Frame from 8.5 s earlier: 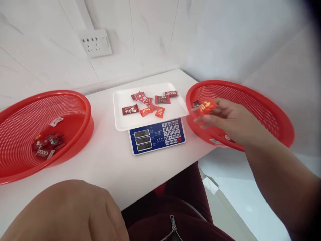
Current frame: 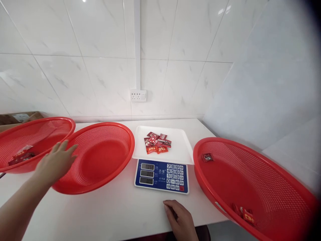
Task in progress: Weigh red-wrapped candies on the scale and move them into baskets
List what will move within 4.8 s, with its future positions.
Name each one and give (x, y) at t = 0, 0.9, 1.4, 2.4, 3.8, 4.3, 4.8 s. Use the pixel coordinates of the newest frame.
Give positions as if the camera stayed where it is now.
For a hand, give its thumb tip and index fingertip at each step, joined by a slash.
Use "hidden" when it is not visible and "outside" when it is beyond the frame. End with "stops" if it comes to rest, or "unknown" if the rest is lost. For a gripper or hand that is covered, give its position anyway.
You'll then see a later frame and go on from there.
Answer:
red plastic basket: (31, 144) (31, 144) (31, 144) (31, 144) hidden hidden (18, 157)
red plastic basket: (94, 158) (94, 158) (90, 156) (96, 148) (93, 151) stops
red candy with white floral pattern: (153, 139) (132, 139) (97, 158) stops
orange-red candy packet: (161, 149) (160, 152) (160, 151) (79, 166) stops
left hand: (83, 150)/(85, 144) (135, 138)/(137, 130) (106, 181)/(118, 167) (111, 167)/(118, 158) unknown
right hand: (166, 206)/(162, 205) (162, 152)/(159, 144) (162, 152)/(160, 152) (139, 135)/(139, 129) (152, 138)/(150, 137) (151, 133)/(150, 134) (150, 150)/(148, 144)

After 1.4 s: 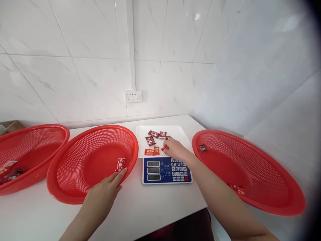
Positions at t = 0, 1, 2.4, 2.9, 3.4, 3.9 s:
red plastic basket: (28, 157) (28, 157) hidden hidden (18, 172) (18, 172)
red plastic basket: (93, 163) (98, 153) (96, 157) (96, 157) (96, 157) (92, 155)
orange-red candy packet: (165, 148) (90, 173) stops
left hand: (117, 184)/(126, 169) (119, 170)/(124, 160) unknown
right hand: (165, 149)/(164, 149) (143, 135)/(142, 129) (154, 136)/(151, 136) (153, 131)/(152, 133) (154, 148)/(151, 143) (141, 138)/(140, 127)

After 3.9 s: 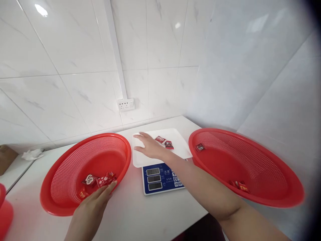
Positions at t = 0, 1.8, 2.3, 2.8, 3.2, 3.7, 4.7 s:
red plastic basket: (245, 166) (231, 160) (249, 118) (169, 112) (200, 111) (273, 172) (250, 167)
red plastic basket: (87, 173) (73, 164) stops
dark red square candy: (200, 147) (205, 146) (221, 108) (150, 144) (150, 144) (150, 144) (147, 145)
orange candy with yellow lettering: (243, 188) (246, 185) (273, 141) (163, 141) (159, 144) stops
small red candy: hidden hidden (217, 144) (180, 140) (151, 138) stops
right hand: (137, 147)/(135, 136) (283, 181)/(276, 179) (312, 149)/outside (200, 130)/(204, 107) (230, 135)/(249, 119) (307, 194)/outside (159, 144)/(155, 140)

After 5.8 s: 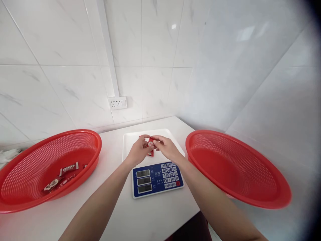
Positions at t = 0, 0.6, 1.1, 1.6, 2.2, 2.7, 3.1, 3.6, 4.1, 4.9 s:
red candy with round white emblem: (152, 141) (166, 148) (165, 148) (165, 148) (165, 148) (165, 148) (165, 148) (165, 148) hidden hidden
red candy packet: (151, 153) (151, 153) (147, 153) (136, 161) (145, 164) (151, 169) (150, 168) (158, 149) hidden hidden
left hand: (154, 146)/(152, 138) (121, 141)/(117, 138) (118, 145)/(118, 142) (143, 160)/(144, 158) (148, 162)/(152, 162) (154, 173)/(155, 167) (152, 169)/(153, 163) (127, 153)/(128, 148) (122, 152)/(124, 148) (126, 155)/(128, 152)
right hand: (154, 141)/(150, 139) (163, 150)/(161, 146) (152, 153)/(149, 151) (143, 163)/(143, 159) (150, 163)/(152, 167) (156, 171)/(157, 177) (154, 170)/(157, 177) (165, 149)/(165, 152) (152, 147)/(151, 143) (154, 143)/(150, 144)

